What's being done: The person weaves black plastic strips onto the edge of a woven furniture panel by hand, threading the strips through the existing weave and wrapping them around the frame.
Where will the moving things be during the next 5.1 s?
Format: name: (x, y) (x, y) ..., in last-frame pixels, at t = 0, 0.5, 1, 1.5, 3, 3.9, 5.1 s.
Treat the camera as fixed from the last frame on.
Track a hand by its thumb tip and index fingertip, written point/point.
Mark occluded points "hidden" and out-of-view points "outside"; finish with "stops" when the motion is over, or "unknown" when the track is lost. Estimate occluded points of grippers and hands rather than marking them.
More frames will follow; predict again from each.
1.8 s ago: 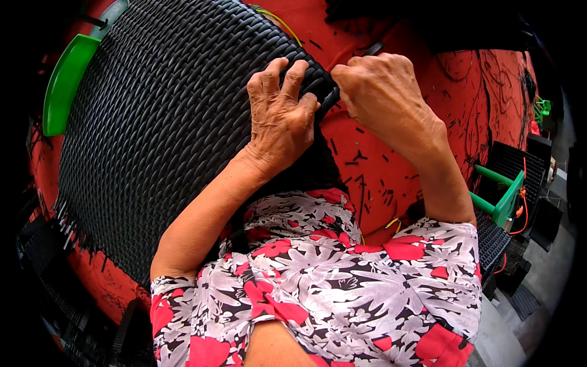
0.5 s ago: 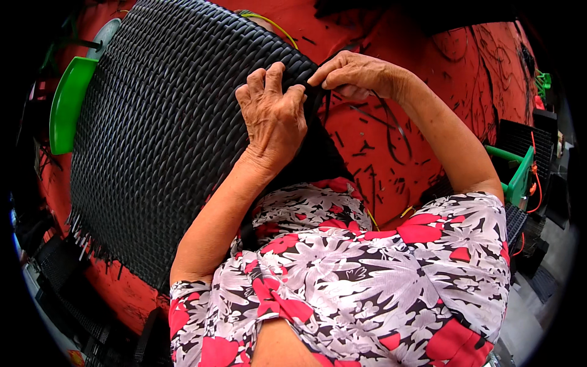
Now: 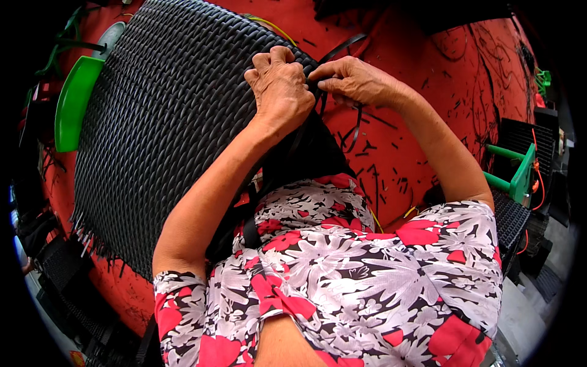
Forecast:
black plastic weaving strip: (321, 72) (322, 77) (325, 68) (270, 89) (328, 89) (303, 113) (305, 119)
left hand: (302, 85)/(299, 79) (307, 87)/(302, 81) (304, 77)/(302, 72) (114, 167)/(116, 169) (322, 119)/(318, 109) (288, 123)/(284, 134) (294, 144)/(290, 130)
right hand: (321, 86)/(312, 82) (321, 77)/(309, 78) (331, 76)/(320, 67) (384, 54)/(383, 46) (340, 96)/(336, 84) (314, 102)/(318, 110) (317, 102)/(317, 111)

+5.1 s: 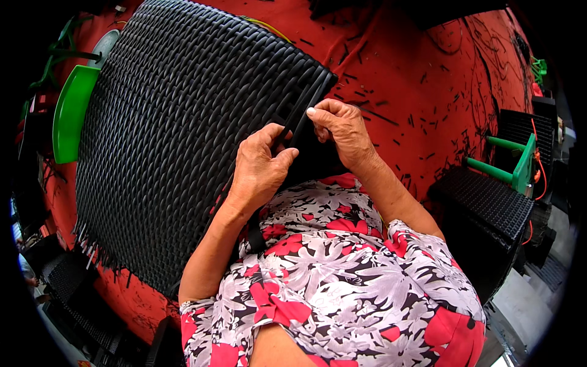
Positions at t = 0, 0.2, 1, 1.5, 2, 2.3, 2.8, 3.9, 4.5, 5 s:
black plastic weaving strip: (299, 127) (295, 127) (304, 111) (298, 111) (301, 100) (303, 95) (302, 78) (299, 110) (310, 110) (305, 119)
left hand: (290, 151)/(285, 138) (282, 150)/(280, 129) (282, 112)/(277, 107) (271, 101)/(269, 96) (274, 101)/(269, 101) (294, 110)/(288, 107) (275, 91)/(275, 98) (277, 118)/(277, 116) (307, 143)/(303, 146) (277, 133)/(275, 147)
right hand: (309, 110)/(310, 118) (315, 112)/(315, 117) (310, 84)/(314, 60) (302, 82)/(317, 63) (327, 72)/(329, 74) (299, 99)/(305, 110) (355, 88)/(348, 98) (287, 131)/(285, 148) (299, 144)/(292, 162) (291, 150)/(295, 169)

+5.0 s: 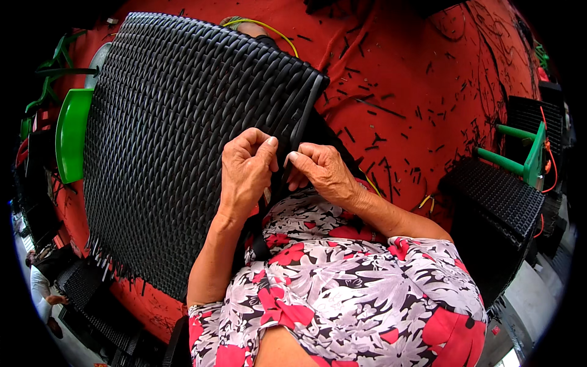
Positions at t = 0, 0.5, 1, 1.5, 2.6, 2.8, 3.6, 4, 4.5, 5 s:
black plastic weaving strip: (302, 121) (300, 120) (280, 111) (368, 159) (368, 94) (368, 92) (370, 107) (371, 111) (230, 134) (276, 150)
left hand: (273, 138)/(273, 153) (271, 134)/(270, 148) (266, 127)/(266, 141) (267, 131)/(269, 142) unknown
right hand: (290, 154)/(296, 173) (285, 153)/(288, 171) (259, 134)/(262, 158) (407, 105)/(394, 123) (394, 120)/(372, 129) (394, 118)/(373, 126) (370, 166)/(346, 163) (367, 161)/(347, 158) (260, 185)/(253, 180) (331, 76)/(332, 68)

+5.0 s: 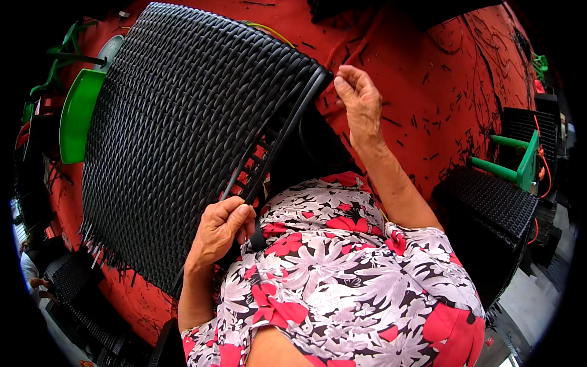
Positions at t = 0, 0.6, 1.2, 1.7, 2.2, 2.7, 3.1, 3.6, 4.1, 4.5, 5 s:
black plastic weaving strip: (280, 142) (288, 142) (290, 124) (273, 105) (273, 104) (277, 99) (293, 89) (299, 86) (308, 86) stops
left hand: (246, 205)/(253, 217) (277, 196)/(279, 179) (279, 156)/(285, 153) (238, 129)/(251, 137) (243, 130)/(256, 127) (253, 129)/(266, 103) (278, 118)/(293, 95) (277, 112)/(299, 88) (275, 109)/(298, 88) (284, 110)/(300, 89) (288, 108)/(299, 86)
right hand: (334, 77)/(335, 71) (325, 75)/(324, 67) (319, 77)/(320, 66) (313, 79)/(318, 66) (311, 79)/(318, 66) (309, 78)/(316, 65) (308, 78)/(313, 67) (308, 77)/(315, 66) (328, 71)/(323, 67) (322, 90)/(326, 71) (314, 84)/(324, 72)

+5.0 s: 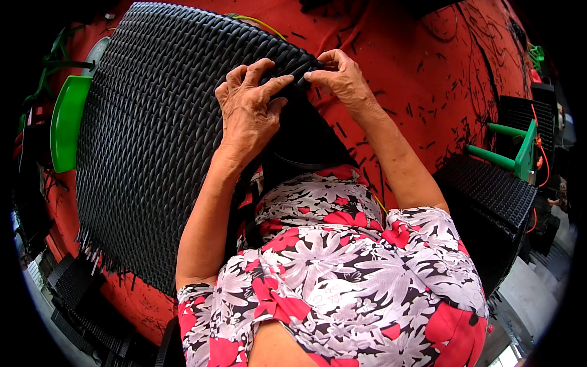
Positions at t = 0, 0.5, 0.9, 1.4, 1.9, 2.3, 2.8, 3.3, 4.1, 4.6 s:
black plastic weaving strip: (299, 77) (299, 82) (292, 78) (298, 81) (270, 92) (290, 97) (301, 91) (273, 130) (199, 210) (270, 181)
left hand: (278, 101)/(289, 79) (273, 101)/(287, 77) (271, 102)/(281, 78) (276, 112)/(293, 89) (250, 106)/(258, 87) (282, 137)/(288, 126) (278, 117)/(275, 117) (233, 227)/(241, 225) (288, 187)/(277, 182) (254, 198)/(251, 200)
right hand: (305, 75)/(315, 62) (310, 84)/(310, 61) (294, 73)/(292, 66) (294, 75)/(296, 67) (327, 74)/(328, 64) (315, 84)/(304, 70) (329, 108)/(319, 107) (240, 218)/(232, 203) (284, 210)/(263, 150) (309, 169)/(283, 144)

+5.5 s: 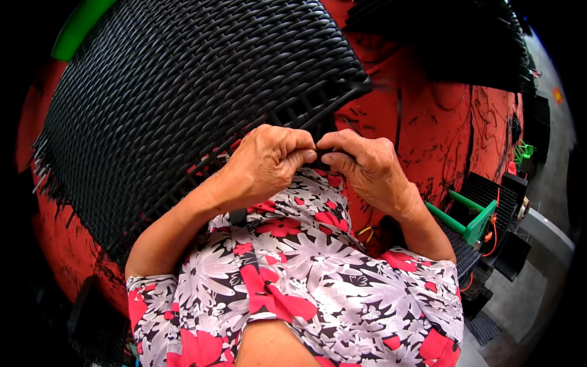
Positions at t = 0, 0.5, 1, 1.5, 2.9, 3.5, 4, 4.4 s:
black plastic weaving strip: (321, 154) (339, 96) (359, 135) (356, 142) (280, 115) (329, 82) (332, 72) (338, 63)
left hand: (311, 152)/(308, 150) (304, 113)/(305, 102) (311, 115)/(307, 102) (306, 107)/(304, 100) (240, 150)/(251, 130) (276, 165)/(277, 150) (286, 136)/(279, 120) (288, 134)/(283, 117)
right hand: (325, 154)/(327, 146) (350, 99)/(356, 103) (342, 97)/(343, 96) (325, 95)/(321, 95) (293, 108)/(284, 90) (309, 153)/(310, 145) (336, 111)/(331, 105) (322, 109)/(320, 108)

